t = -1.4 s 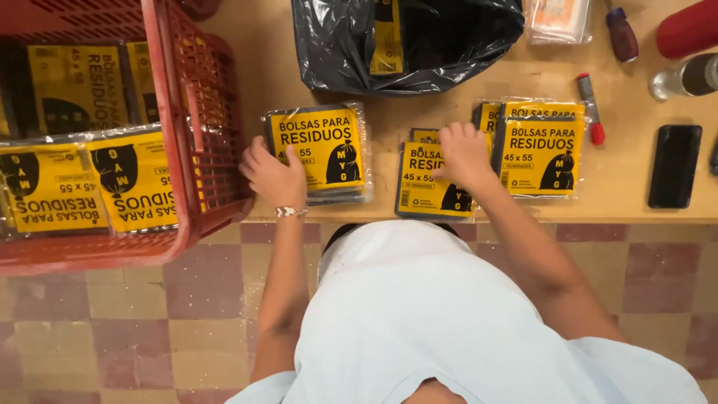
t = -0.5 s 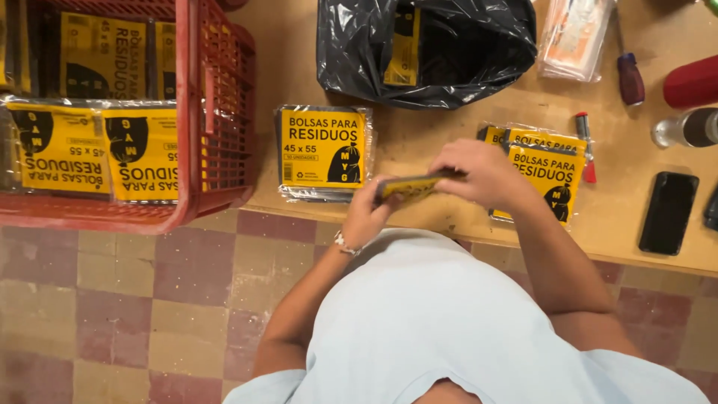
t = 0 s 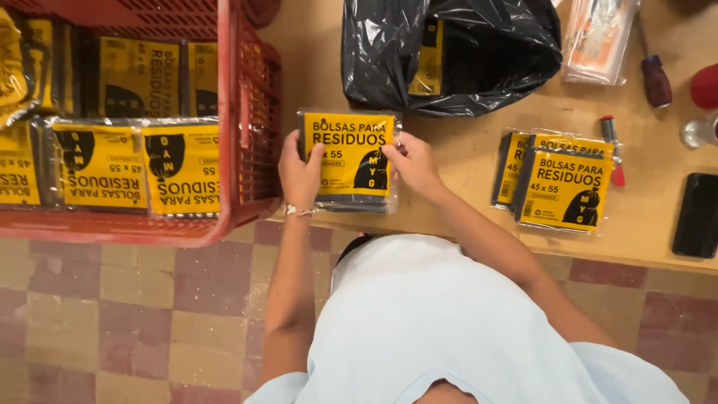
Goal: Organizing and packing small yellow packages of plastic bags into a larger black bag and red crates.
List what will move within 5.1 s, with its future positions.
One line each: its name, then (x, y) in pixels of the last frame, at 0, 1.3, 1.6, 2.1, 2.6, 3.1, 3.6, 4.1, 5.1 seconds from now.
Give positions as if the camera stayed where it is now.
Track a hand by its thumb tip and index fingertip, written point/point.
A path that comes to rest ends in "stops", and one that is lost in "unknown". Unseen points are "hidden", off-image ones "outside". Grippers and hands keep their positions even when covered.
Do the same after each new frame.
large black plastic bag: (449, 53) (449, 53) (449, 53) (449, 53) (449, 53) (449, 53) (449, 53) (422, 18) (398, 49)
stack of yellow bag packs: (350, 166) (430, 167) (429, 169) (446, 188) (459, 179) (458, 184) (605, 17) (518, 38) (520, 22)
left hand: (322, 145)/(304, 133) (411, 194)/(386, 124) (392, 184)/(399, 143) (434, 199)/(419, 209) (430, 174)/(399, 170) (446, 188)/(426, 174) outside/(506, 9) (437, 77)/(439, 51) (418, 134)/(416, 134)
right hand: (381, 146)/(388, 156) (440, 195)/(472, 133) (441, 194)/(458, 141) (441, 200)/(442, 176) (476, 191)/(498, 187) (445, 194)/(450, 192) (538, 37)/(516, 37) (497, 55)/(486, 55) (469, 45)/(484, 37)

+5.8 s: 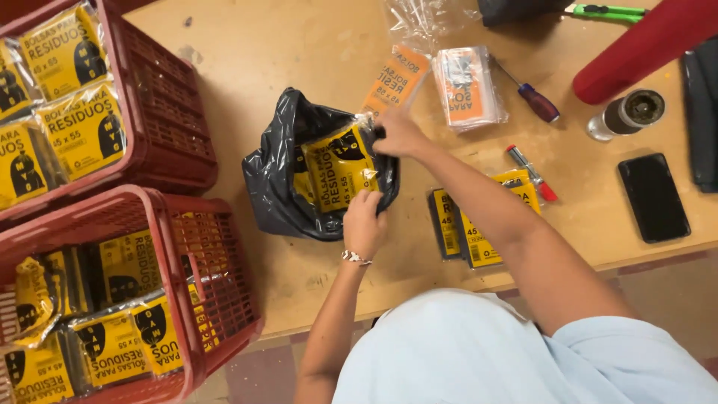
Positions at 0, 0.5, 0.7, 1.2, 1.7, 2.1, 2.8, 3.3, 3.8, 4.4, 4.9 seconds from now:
large black plastic bag: (316, 166) (312, 158) (298, 155) (303, 150) (288, 141) (286, 144) (294, 171) stops
yellow garbage bag packs: (501, 222) (501, 222) (501, 222) (501, 222) (501, 222) (501, 222) (496, 221) (497, 219) (498, 215) (372, 261) (377, 260)
yellow garbage bag packs: (444, 222) (444, 222) (444, 222) (444, 222) (444, 222) (444, 222) (444, 222) (444, 222) (444, 222) (489, 220) (491, 211)
left hand: (381, 211)/(381, 201) (367, 204)/(359, 208) (370, 197)/(361, 200) (356, 232)/(340, 194) (260, 212)/(238, 195) (264, 186)/(238, 190) (420, 244)/(416, 233) (472, 232)/(458, 220) (471, 212)/(459, 203) (363, 255)/(343, 250) (468, 211)/(458, 210)
right hand: (376, 152)/(378, 144) (351, 88)/(351, 89) (331, 85)/(331, 85) (363, 209)/(346, 167) (410, 125)/(407, 101) (377, 161)/(390, 123) (507, 203)/(523, 184) (534, 209)/(541, 211) (519, 210)/(530, 202) (520, 226)/(546, 205) (511, 209)/(518, 192)

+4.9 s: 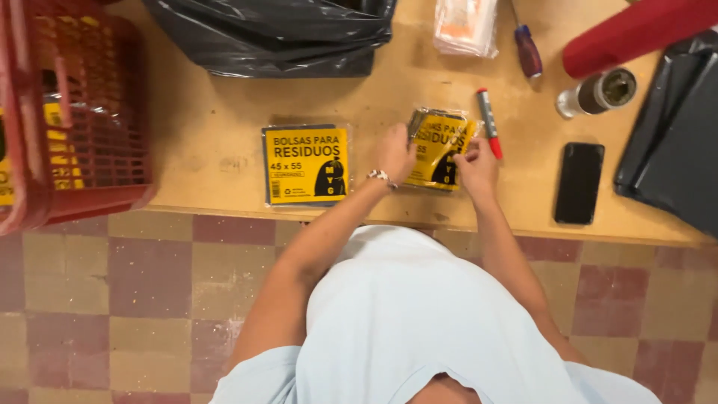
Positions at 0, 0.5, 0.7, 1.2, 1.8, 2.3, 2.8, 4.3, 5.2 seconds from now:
yellow garbage bag packs: (438, 150) (317, 166) (323, 168) (295, 161) stops
bunch of yellow bag packs: outside outside outside (61, 165) (27, 156) (7, 165) outside (445, 171) (456, 163)
yellow garbage bag packs: hidden hidden hidden hidden hidden hidden hidden (449, 175) (318, 182)
left hand: (416, 144)/(406, 139) (275, 165)/(251, 143) (168, 178)/(153, 160) (85, 130)/(88, 98) (32, 150)/(59, 123) (32, 138)/(52, 128) outside (429, 163)/(408, 152) (295, 183)/(298, 171)
right hand: (456, 157)/(469, 142) (342, 158)/(356, 157) (347, 156)/(363, 151) (317, 138)/(324, 134) (331, 151)/(334, 151) (337, 163)/(339, 165) (263, 151)/(265, 141) (469, 184)/(488, 171) (339, 173)/(359, 182)

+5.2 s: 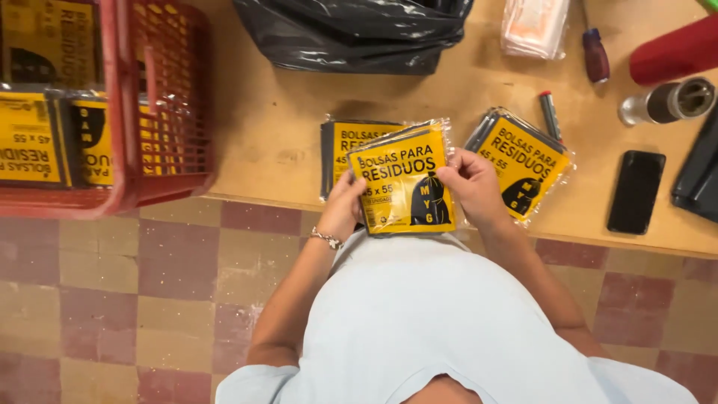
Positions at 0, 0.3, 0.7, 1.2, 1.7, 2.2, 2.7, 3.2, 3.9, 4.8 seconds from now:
yellow garbage bag packs: (404, 181) (378, 164) (373, 155) (369, 146) (369, 146) hidden hidden hidden hidden hidden
yellow garbage bag packs: (522, 163) (522, 163) (522, 163) (525, 169) (415, 172) (365, 161) (365, 161) (365, 161) hidden hidden
yellow garbage bag packs: hidden hidden hidden hidden (528, 165) (528, 165) (523, 164) (447, 168) (374, 169) hidden
stack of yellow bag packs: hidden hidden hidden hidden hidden hidden hidden hidden (372, 166) (388, 150)
left hand: (366, 179)/(366, 167) (353, 167)/(341, 153) (357, 161)/(340, 138) (494, 157)/(484, 139) (381, 164)/(365, 147) (408, 165)/(412, 146) (491, 151)/(474, 135) (419, 160)/(406, 140) (357, 161)/(325, 149) (370, 192)/(340, 112)
right hand: (428, 173)/(450, 183) (412, 158)/(428, 157) (440, 163)/(453, 146) (527, 186)/(557, 172) (451, 167)/(458, 171) (471, 160)/(478, 156) (496, 186)/(511, 159) (485, 162)/(489, 168) (381, 164)/(417, 146) (397, 181)/(425, 121)

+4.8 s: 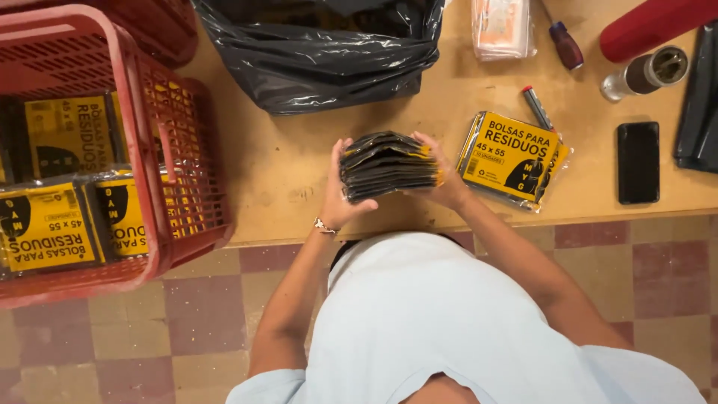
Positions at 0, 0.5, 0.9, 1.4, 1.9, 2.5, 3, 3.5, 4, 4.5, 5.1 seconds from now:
large black plastic bag: (322, 49) (322, 49) (322, 49) (322, 49) (306, 7) (322, 34) outside (304, 20) (301, 28) (300, 39) (302, 50)
stack of yellow bag packs: (388, 167) (385, 163) (377, 185) (367, 196) (379, 91) (364, 52) (352, 53) (309, 53) (282, 58) (274, 63) (272, 64)
left hand: (379, 209)/(337, 141) (379, 175)/(355, 148) (374, 185)/(356, 159) (403, 138)/(367, 134) (298, 61)/(298, 45) (255, 44)/outside outside (207, 23)/(214, 49) (265, 109)/(252, 97) (262, 122)/(254, 120) (238, 103)/(235, 107)
right hand: (403, 194)/(417, 133) (397, 177)/(407, 144) (434, 166)/(391, 138) (384, 178)/(362, 177) (403, 60)/(381, 72) (380, 43)/(369, 47) (361, 43)/(349, 47) (313, 32)/(317, 35) (280, 34)/(293, 40) (266, 38)/(287, 42) (271, 39)/(296, 41)

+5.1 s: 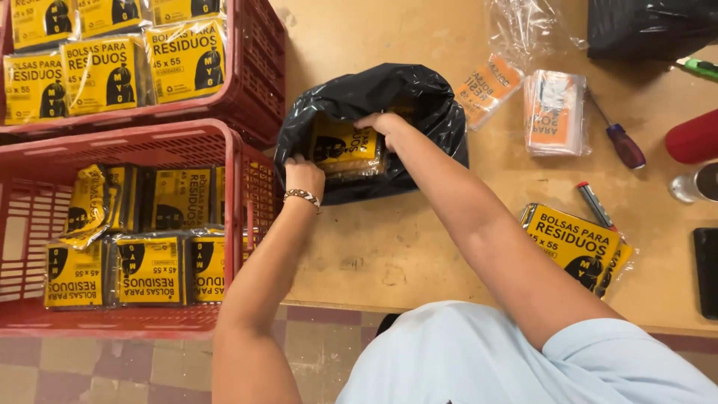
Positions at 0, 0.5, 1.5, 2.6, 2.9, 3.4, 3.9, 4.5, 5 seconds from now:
large black plastic bag: (372, 132) (381, 131) (375, 115) stops
stack of yellow bag packs: (347, 146) (352, 142) hidden hidden hidden (391, 129) stops
bunch of yellow bag packs: (209, 268) (209, 268) (209, 268) (238, 264) (234, 266) (215, 263) (135, 217) (477, 251) (478, 244)
left hand: (315, 175)/(312, 177) (335, 195)/(340, 199) (278, 75)/(286, 95) (237, 256)/(244, 216) (241, 262)/(247, 223) (235, 246)/(237, 233) (220, 285)/(211, 262) (467, 280)/(461, 287) (464, 243)/(438, 242)
right hand: (350, 128)/(369, 127) (353, 123)/(371, 123) (368, 134)/(378, 138) (445, 188)/(442, 178) (466, 220)/(463, 212) (469, 250)/(470, 244) (416, 284)/(417, 266) (498, 256)/(509, 239) (518, 259)/(527, 245)

